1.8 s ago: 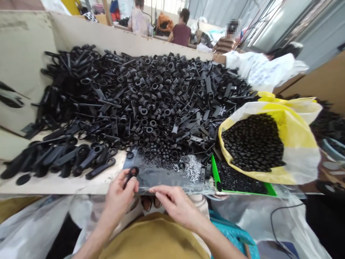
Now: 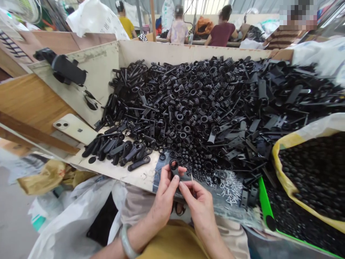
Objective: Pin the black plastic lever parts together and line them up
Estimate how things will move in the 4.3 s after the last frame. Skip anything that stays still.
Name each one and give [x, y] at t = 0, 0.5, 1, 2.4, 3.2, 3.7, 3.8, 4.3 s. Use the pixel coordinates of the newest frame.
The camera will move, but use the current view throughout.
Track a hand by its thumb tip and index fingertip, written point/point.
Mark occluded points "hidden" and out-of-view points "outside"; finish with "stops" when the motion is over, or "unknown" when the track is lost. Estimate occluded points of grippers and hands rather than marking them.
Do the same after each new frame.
black plastic lever with ring end: [175, 173] [176, 177] [177, 175] [140, 163] stops
black plastic lever with ring end: [139, 163] [139, 163] [139, 163] [141, 165] [164, 175] [161, 181] [159, 181] [175, 184]
thin metal pick with black handle: [193, 186] [195, 187] [194, 187] [161, 160] [170, 189] [180, 160] [182, 158] [191, 187]
left hand: [177, 174]/[177, 166] [182, 179]/[181, 173] [181, 178]/[182, 173] [142, 173]/[147, 165] [162, 164]/[163, 159] [162, 172]/[168, 168] [165, 175]/[168, 170] [181, 191]/[185, 179]
right hand: [179, 182]/[177, 189] [182, 183]/[182, 192] [182, 180]/[185, 187] [157, 164]/[156, 157] [167, 188]/[169, 182] [180, 161]/[179, 158] [182, 158]/[181, 155] [185, 183]/[178, 178]

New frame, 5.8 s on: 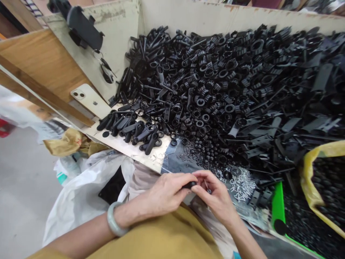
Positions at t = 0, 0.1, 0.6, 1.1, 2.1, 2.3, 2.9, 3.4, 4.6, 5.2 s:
black plastic lever with ring end: [188, 186] [190, 182] [181, 179] [180, 179] [174, 153] [176, 153] [169, 158] [174, 162] [179, 166] [184, 173]
thin metal pick with black handle: [208, 188] [207, 186] [203, 178] [199, 180] [210, 180] [218, 178] [196, 163] [213, 175] [210, 171] [213, 183]
left hand: [189, 188]/[202, 184] [185, 183]/[199, 178] [188, 189]/[187, 182] [187, 187]/[187, 182] [175, 154]/[174, 156] [175, 154]/[174, 155] [184, 159]/[178, 163] [190, 163]/[183, 167] [194, 169]/[187, 173] [198, 174]/[193, 175]
right hand: [193, 184]/[193, 174] [194, 180]/[190, 175] [190, 173]/[185, 167] [186, 176]/[182, 168] [201, 174]/[196, 172] [210, 172]/[204, 170] [200, 161]/[199, 166] [203, 168]/[200, 171] [194, 170]/[191, 170] [199, 175]/[197, 173]

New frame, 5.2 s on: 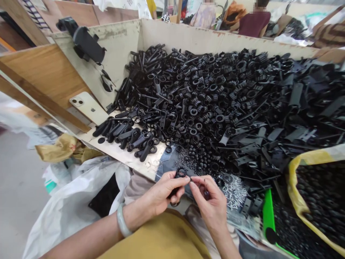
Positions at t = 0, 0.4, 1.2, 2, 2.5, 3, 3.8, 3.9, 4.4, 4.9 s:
black plastic lever with ring end: [177, 181] [181, 184] [177, 178] [177, 175] [175, 174] [174, 173] [175, 175] [175, 172] [181, 164] [180, 168]
thin metal pick with black handle: [205, 191] [197, 189] [185, 187] hidden hidden hidden [220, 133] [222, 130] hidden hidden
flat black plastic plate: hidden hidden hidden hidden hidden hidden hidden hidden [198, 182] [190, 180]
left hand: [191, 181]/[186, 182] [186, 194]/[183, 186] [182, 179]/[180, 185] [180, 176]/[178, 182] [181, 175]/[179, 181] [182, 174]/[178, 176] [185, 172]/[183, 168] [185, 169]/[182, 164] [191, 166]/[183, 153] [187, 167]/[186, 161]
right hand: [192, 183]/[190, 180] [189, 183]/[186, 180] [186, 185]/[180, 179] [191, 187]/[179, 179] [190, 187]/[178, 179] [186, 188]/[178, 179] [224, 133]/[220, 133] [226, 130]/[221, 128] [189, 174]/[188, 174] [194, 189]/[191, 177]

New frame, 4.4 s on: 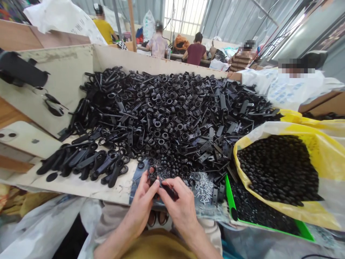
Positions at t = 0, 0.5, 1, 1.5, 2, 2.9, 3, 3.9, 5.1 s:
black plastic lever with ring end: [151, 178] [150, 184] [154, 185] [154, 186] [155, 184] [160, 193] [163, 193] [93, 165] hidden
flat black plastic plate: [169, 191] [161, 192] [157, 190] [158, 191] [157, 187] hidden hidden hidden hidden
left hand: [159, 178]/[154, 166] [156, 180]/[157, 174] [158, 183]/[160, 179] [157, 181]/[159, 177] [161, 182]/[160, 175] [160, 202]/[157, 174] [157, 199]/[161, 181] [97, 167]/[94, 158] [137, 178]/[144, 176]
right hand: [160, 187]/[160, 186] [166, 200]/[160, 189] [161, 202]/[157, 190] [161, 202]/[157, 191] [162, 199]/[157, 188] [158, 193]/[168, 202] [163, 190]/[170, 198] [127, 160]/[122, 158] [151, 188]/[146, 180]

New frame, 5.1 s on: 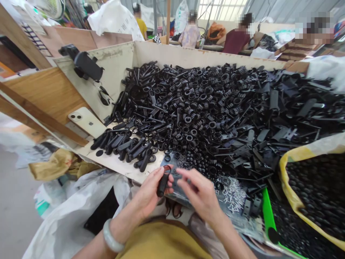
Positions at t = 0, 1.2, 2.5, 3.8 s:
black plastic lever with ring end: [163, 181] [179, 192] [186, 196] [174, 200]
left hand: [167, 167]/[171, 167] [184, 184]/[190, 183] [187, 201]/[194, 201] [187, 204]/[187, 203]
right hand: [179, 179]/[174, 171] [193, 184]/[184, 179] [191, 194]/[193, 180] [185, 191]/[177, 193]

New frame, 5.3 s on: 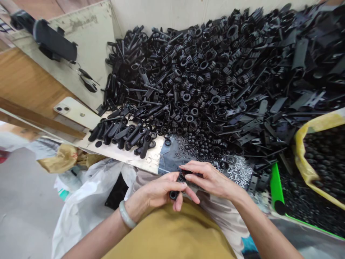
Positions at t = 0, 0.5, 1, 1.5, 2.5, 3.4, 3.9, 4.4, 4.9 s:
black plastic lever with ring end: [177, 186] [169, 178] [168, 155] [172, 156] [173, 165] [173, 165] [176, 172] [180, 177] [180, 174]
thin metal pick with black handle: hidden hidden hidden hidden [205, 167] [205, 173] [206, 180] [204, 180] [195, 175]
left hand: [190, 183]/[197, 183] [180, 173]/[181, 175] [170, 155]/[169, 159] [171, 157]/[170, 160] [187, 163]/[182, 169] [187, 166]/[182, 171] [189, 170]/[181, 175] [187, 185]/[187, 178] [186, 183]/[184, 179]
right hand: [186, 175]/[176, 169] [198, 167]/[190, 163] unknown

